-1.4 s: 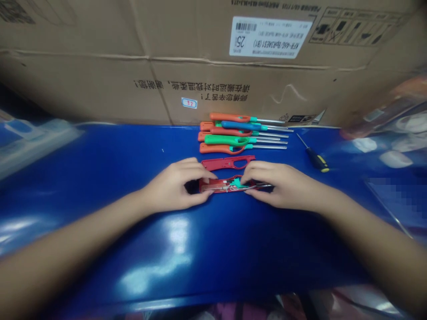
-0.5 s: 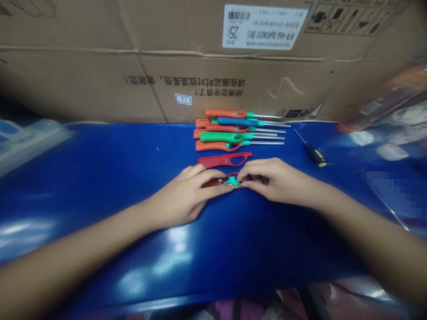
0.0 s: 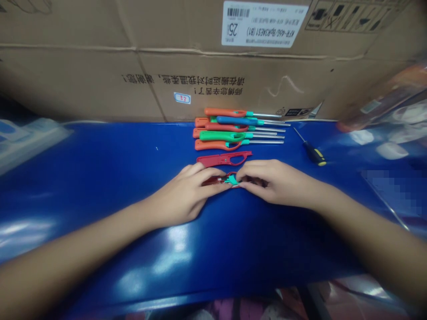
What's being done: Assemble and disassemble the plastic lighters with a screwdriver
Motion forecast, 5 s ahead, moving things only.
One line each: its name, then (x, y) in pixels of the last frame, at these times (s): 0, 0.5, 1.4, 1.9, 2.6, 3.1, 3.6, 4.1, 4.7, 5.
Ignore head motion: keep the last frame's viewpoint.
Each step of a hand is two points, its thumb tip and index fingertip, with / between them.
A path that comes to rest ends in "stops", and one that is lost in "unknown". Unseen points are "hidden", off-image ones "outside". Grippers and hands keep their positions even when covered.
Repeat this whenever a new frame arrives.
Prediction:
red lighter casing half: (223, 159) (223, 159) (223, 159) (221, 160) (226, 157) (222, 174) (218, 179) stops
left hand: (208, 193)/(233, 186) (209, 193)/(234, 187) (208, 192)/(233, 186) (208, 191)/(231, 186) (209, 175)/(218, 158) (215, 191)/(218, 168) (210, 191)/(215, 171) (206, 191)/(211, 177) (208, 190)/(212, 178) (209, 193)/(211, 179)
right hand: (243, 185)/(238, 186) (243, 184)/(239, 187) (244, 182)/(239, 186) (246, 167)/(238, 168) (247, 157)/(249, 158) (246, 167)/(235, 161) (237, 186)/(225, 173) (235, 189)/(226, 177) stops

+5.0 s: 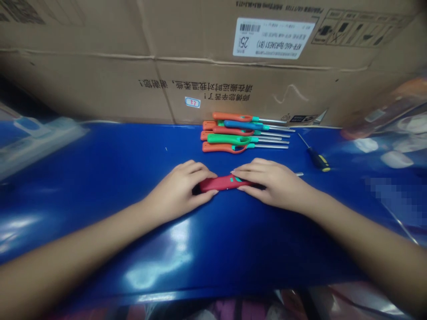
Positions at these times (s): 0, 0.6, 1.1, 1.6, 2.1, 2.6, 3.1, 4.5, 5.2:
red utility lighter: (228, 184) (228, 184) (229, 184) (232, 176) (230, 172) (229, 173) (229, 186) (226, 175) (218, 168)
left hand: (216, 192)/(218, 180) (216, 190)/(218, 183) (215, 190)/(217, 183) (213, 185)/(216, 176) (210, 183)/(214, 174) (210, 163)/(211, 165) (219, 196)/(228, 182) (211, 183)/(215, 170) (209, 178)/(213, 164)
right hand: (241, 188)/(231, 178) (241, 189)/(235, 181) (241, 190)/(241, 183) (247, 179)/(250, 175) (252, 175)/(256, 171) (243, 188)/(238, 167) (244, 189)/(234, 182) (250, 175)/(252, 173) (259, 165)/(257, 162)

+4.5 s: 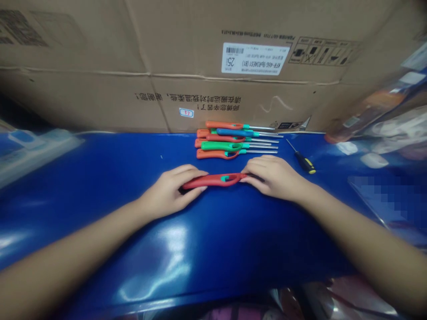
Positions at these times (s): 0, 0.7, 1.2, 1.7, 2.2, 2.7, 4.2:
red utility lighter: (220, 180) (212, 174) (214, 184) (216, 196) (224, 182) (226, 181) (216, 187)
black and yellow screwdriver: (302, 160) (302, 160) (302, 160) (302, 160) (302, 160) (295, 144) (188, 141)
left hand: (205, 188)/(209, 176) (202, 183)/(206, 171) (208, 191)/(210, 193) (208, 208)/(216, 198) (205, 187)/(209, 173) (206, 188)/(207, 176) (208, 197)/(214, 182)
right hand: (241, 180)/(244, 178) (250, 170)/(248, 167) (242, 183)/(238, 180) (241, 191)/(240, 192) (248, 178)/(252, 176) (276, 147)/(281, 147) (185, 137)/(192, 138)

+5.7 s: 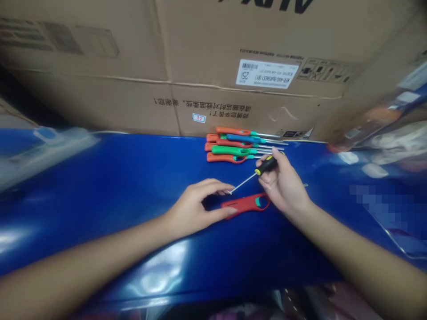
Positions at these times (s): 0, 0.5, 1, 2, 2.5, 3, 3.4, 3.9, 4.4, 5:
black and yellow screwdriver: (261, 170) (261, 172) (263, 170) (271, 171) (267, 181) (263, 185) (261, 186) (256, 187) (238, 190) (244, 194)
tiny metal screw: (230, 193) (227, 196) (228, 197) (228, 203) hidden hidden hidden hidden hidden hidden
left hand: (236, 213)/(236, 192) (230, 204)/(234, 202) (229, 201)/(232, 200) (236, 214)/(237, 197) (232, 221)/(238, 203) (232, 221)/(238, 203) (232, 221)/(238, 203) (232, 220)/(238, 206) stops
right hand: (271, 145)/(265, 160) (272, 146)/(262, 163) (275, 146)/(269, 162) (265, 178)/(292, 142) (256, 192)/(278, 158) (255, 198)/(279, 163) (254, 197)/(274, 165) (245, 202)/(262, 166) (234, 193)/(225, 172) (248, 183)/(236, 171)

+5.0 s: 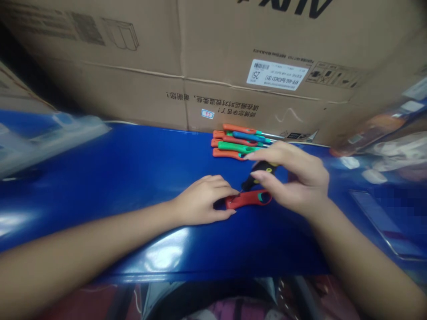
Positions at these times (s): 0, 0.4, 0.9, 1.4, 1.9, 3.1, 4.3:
right hand: (256, 173)/(246, 161) (252, 181)/(245, 164) (263, 176)/(244, 152) (258, 180)/(244, 158) (252, 182)/(249, 164) (263, 171)/(242, 146) (251, 184)/(244, 157)

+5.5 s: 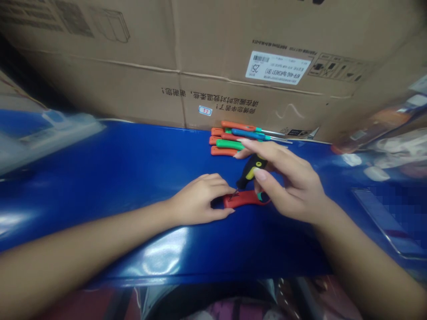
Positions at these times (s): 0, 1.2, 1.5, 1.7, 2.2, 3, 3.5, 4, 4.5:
red utility lighter: (251, 198) (251, 198) (251, 197) (250, 200) (245, 202) (234, 200) (251, 194) (245, 155) (243, 139)
black and yellow screwdriver: (252, 172) (254, 180) (255, 169) (252, 177) (251, 183) (274, 183) (325, 141) (312, 157) (317, 168)
left hand: (234, 212)/(238, 197) (234, 211)/(239, 198) (234, 211)/(238, 197) (234, 211)/(237, 200) (234, 209)/(235, 202) (233, 208)/(235, 199) (233, 206)/(243, 186) (229, 162)/(235, 150) (235, 142)/(240, 134)
right hand: (257, 175)/(239, 147) (254, 182)/(241, 168) (259, 176)/(244, 140) (246, 185)/(238, 163) (243, 190)/(232, 170) (238, 199)/(243, 170) (316, 143)/(307, 140) (312, 168)/(300, 160) (265, 163)/(259, 142)

